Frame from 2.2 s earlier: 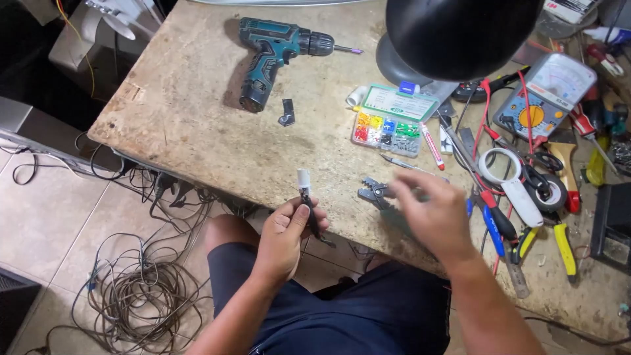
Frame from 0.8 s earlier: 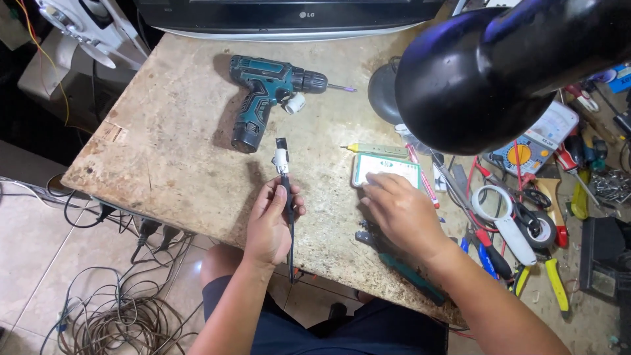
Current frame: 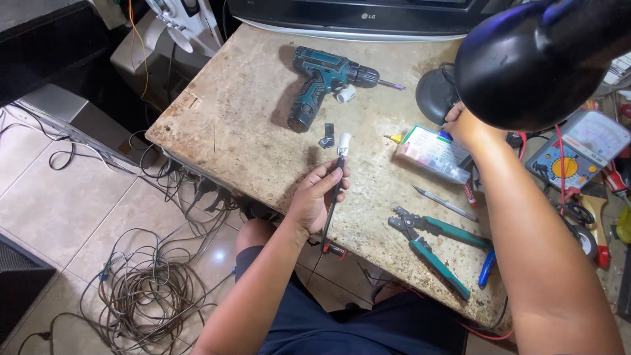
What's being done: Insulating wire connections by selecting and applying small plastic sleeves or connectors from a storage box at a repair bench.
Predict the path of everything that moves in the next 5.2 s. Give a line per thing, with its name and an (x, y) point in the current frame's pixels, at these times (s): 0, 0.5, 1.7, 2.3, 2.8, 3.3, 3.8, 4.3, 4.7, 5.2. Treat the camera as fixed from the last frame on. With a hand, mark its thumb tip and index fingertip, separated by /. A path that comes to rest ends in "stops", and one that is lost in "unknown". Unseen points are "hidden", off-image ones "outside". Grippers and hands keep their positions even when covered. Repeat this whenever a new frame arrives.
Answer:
black cable with white connector: (340, 168) (337, 176) (374, 135) (382, 154) (381, 155) (387, 138) (378, 136) (375, 134) (373, 135) (370, 136)
clear storage box of coloured ferrules: (434, 156) (419, 185) (419, 177) (422, 174) (422, 177) (418, 179) (415, 176) stops
left hand: (341, 171)/(346, 160) (336, 168)/(344, 169) (384, 146)/(375, 139) (403, 181)/(383, 159) (403, 182)/(388, 156) (404, 153)/(395, 146) (397, 150)/(384, 147) (391, 146)/(381, 145) (393, 149)/(381, 148) (390, 149)/(376, 147)
right hand: (431, 114)/(426, 112) (445, 155)/(438, 149) (441, 169)/(447, 159) (436, 142)/(461, 134) (447, 150)/(472, 129) (471, 171)/(475, 165) (444, 193)/(444, 181) (441, 196)/(453, 179) (442, 192)/(453, 174) (454, 181)/(455, 167)

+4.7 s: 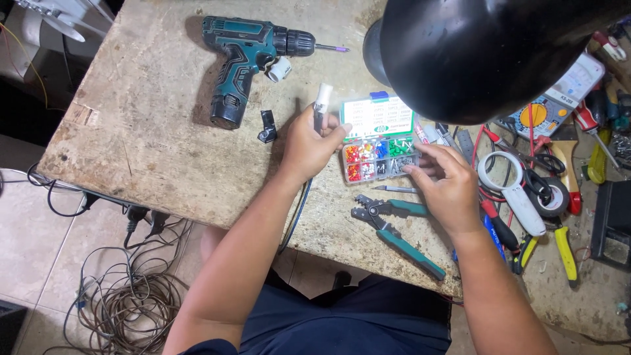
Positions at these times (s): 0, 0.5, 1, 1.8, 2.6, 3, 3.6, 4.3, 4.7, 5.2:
black cable with white connector: (318, 116) (316, 117) (317, 117) (321, 118) (381, 144) (378, 141) (321, 131) (328, 120) (330, 120) (335, 147)
left hand: (344, 129)/(330, 130) (341, 128)/(324, 129) (345, 127)/(327, 130) (344, 127)/(327, 132) (389, 141)/(394, 144) (375, 133)/(382, 141) (338, 146)/(324, 150) (331, 130)/(326, 125) (328, 127)/(324, 128) (352, 169)/(345, 160)
right hand: (406, 167)/(415, 146) (417, 154)/(416, 139) (409, 148)/(406, 142) (404, 155)/(402, 151) (433, 147)/(431, 146) (432, 149)/(428, 144) (406, 135)/(402, 134) (396, 149)/(396, 138) (367, 165)/(352, 157) (390, 157)/(386, 147)

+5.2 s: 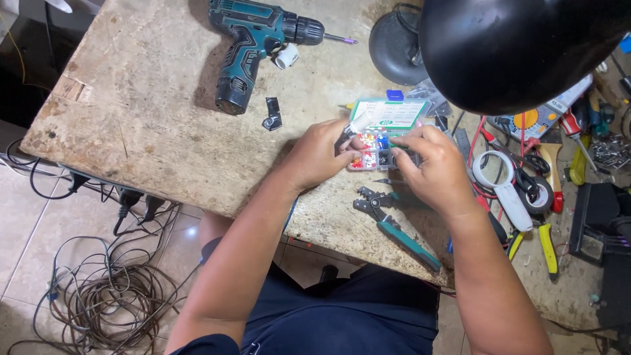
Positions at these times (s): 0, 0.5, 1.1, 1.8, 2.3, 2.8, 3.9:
black cable with white connector: (344, 138) (340, 137) (338, 134) (334, 127) (335, 126) (329, 121) (333, 115)
left hand: (360, 160)/(353, 151) (349, 151)/(349, 145) (350, 155)/(347, 145) (344, 149)/(347, 139) (345, 149)/(348, 137) (343, 143)/(346, 132) (343, 134)/(332, 134)
right hand: (395, 151)/(391, 141) (400, 150)/(397, 139) (389, 149)/(384, 139) (393, 149)/(390, 142) (387, 171)/(372, 160) (386, 148)/(379, 140) (391, 128)/(392, 126)

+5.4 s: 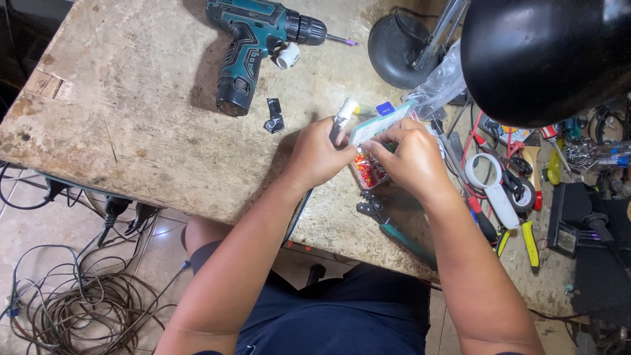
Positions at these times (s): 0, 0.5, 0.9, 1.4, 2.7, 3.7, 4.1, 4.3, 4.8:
right hand: (372, 143)/(376, 142) (367, 146)/(362, 144) (373, 150)/(363, 145) (373, 150)/(360, 144) (369, 153)/(356, 150) (373, 154)/(366, 149) (369, 154)/(363, 149) (366, 151)/(361, 148) (354, 147)/(359, 147)

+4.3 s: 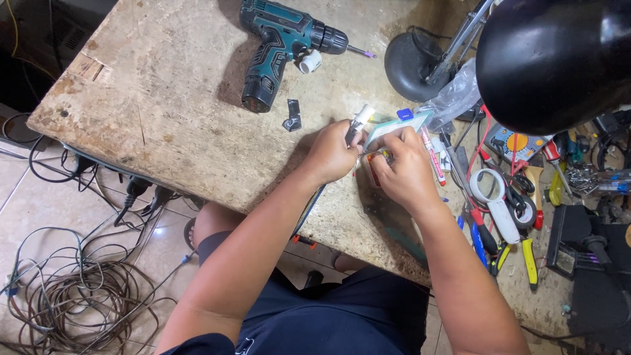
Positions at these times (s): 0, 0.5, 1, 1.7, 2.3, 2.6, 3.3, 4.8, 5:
black cable with white connector: (352, 131) (354, 130) (350, 127) (350, 127) (352, 128) (349, 127) (352, 120) (363, 137) (365, 136)
clear storage box of coloured ferrules: (390, 147) (392, 142) (392, 141) (397, 140) (401, 131) (400, 146) (403, 156) stops
left hand: (360, 150)/(352, 148) (364, 149)/(353, 147) (367, 136)/(357, 141) (364, 134)/(358, 142) (359, 140)/(356, 144) (362, 136)/(358, 141) (349, 126)/(349, 130) (381, 169)/(374, 128) (382, 169)/(366, 145)
right hand: (378, 155)/(373, 152) (367, 150)/(372, 151) (372, 147)/(374, 146) (373, 136)/(376, 135) (385, 131)/(386, 132) (393, 145)/(395, 145) (422, 130)/(420, 113) (440, 152)/(437, 150) (440, 150)/(437, 151)

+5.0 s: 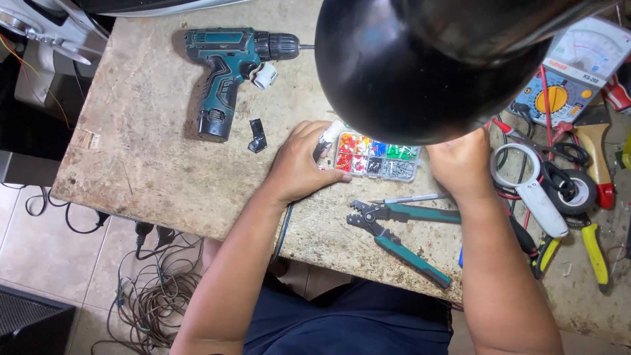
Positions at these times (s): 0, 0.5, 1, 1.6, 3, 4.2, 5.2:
black cable with white connector: (320, 148) (320, 152) (319, 153) (315, 143) (343, 158) (299, 169) (320, 169)
clear storage box of coloured ferrules: (379, 156) (377, 155) (378, 153) (382, 146) (389, 150) (375, 142) (375, 142)
left hand: (347, 179)/(322, 157) (348, 181)/(321, 162) (351, 183)/(324, 161) (348, 180)/(333, 140) (365, 164)/(357, 159) (322, 172)/(297, 180) (348, 178)/(328, 170)
right hand: (438, 135)/(433, 137) (425, 133)/(424, 140) (430, 125)/(431, 141) (423, 125)/(428, 152) (431, 129)/(430, 125) (369, 173)/(369, 170) (368, 144)/(371, 139)

